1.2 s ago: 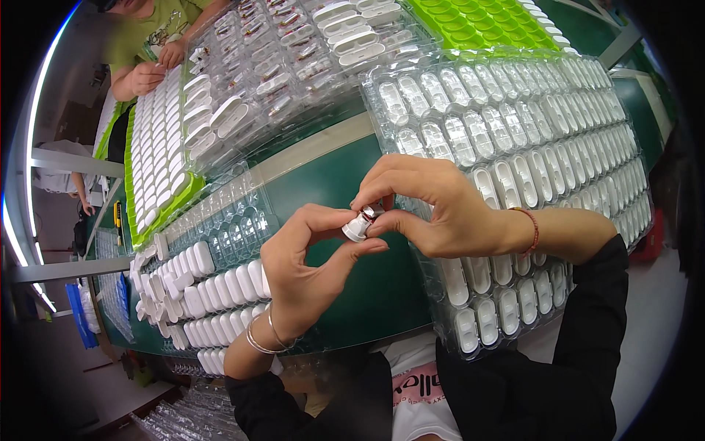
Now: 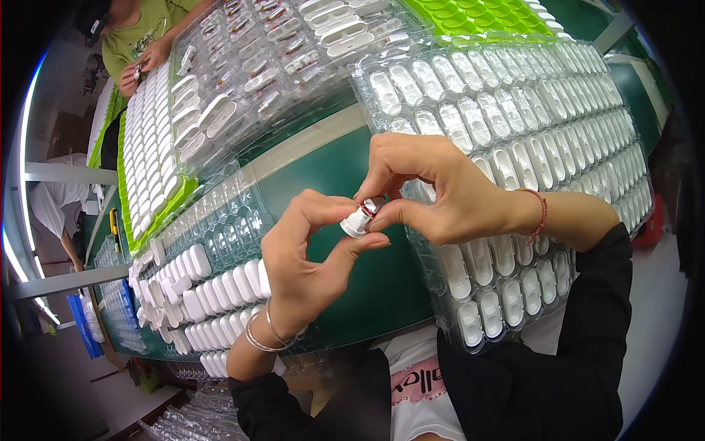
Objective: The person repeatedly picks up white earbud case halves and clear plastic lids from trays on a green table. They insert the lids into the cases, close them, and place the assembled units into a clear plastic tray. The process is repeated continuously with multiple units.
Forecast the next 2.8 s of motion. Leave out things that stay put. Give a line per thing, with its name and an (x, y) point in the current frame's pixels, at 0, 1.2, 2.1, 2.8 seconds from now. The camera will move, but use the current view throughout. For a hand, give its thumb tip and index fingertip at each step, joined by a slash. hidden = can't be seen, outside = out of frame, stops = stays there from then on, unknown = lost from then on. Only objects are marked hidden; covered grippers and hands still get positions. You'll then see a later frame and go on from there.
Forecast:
white earbud case insert with red circuit board: (361, 217) (346, 214) (351, 228) (344, 223)
left hand: (374, 237)/(350, 211) (367, 236)/(326, 213) (374, 243)/(338, 226) (361, 242)/(328, 240)
right hand: (381, 216)/(371, 202) (376, 215)/(366, 182) (371, 200)/(349, 164) (376, 160)/(356, 178)

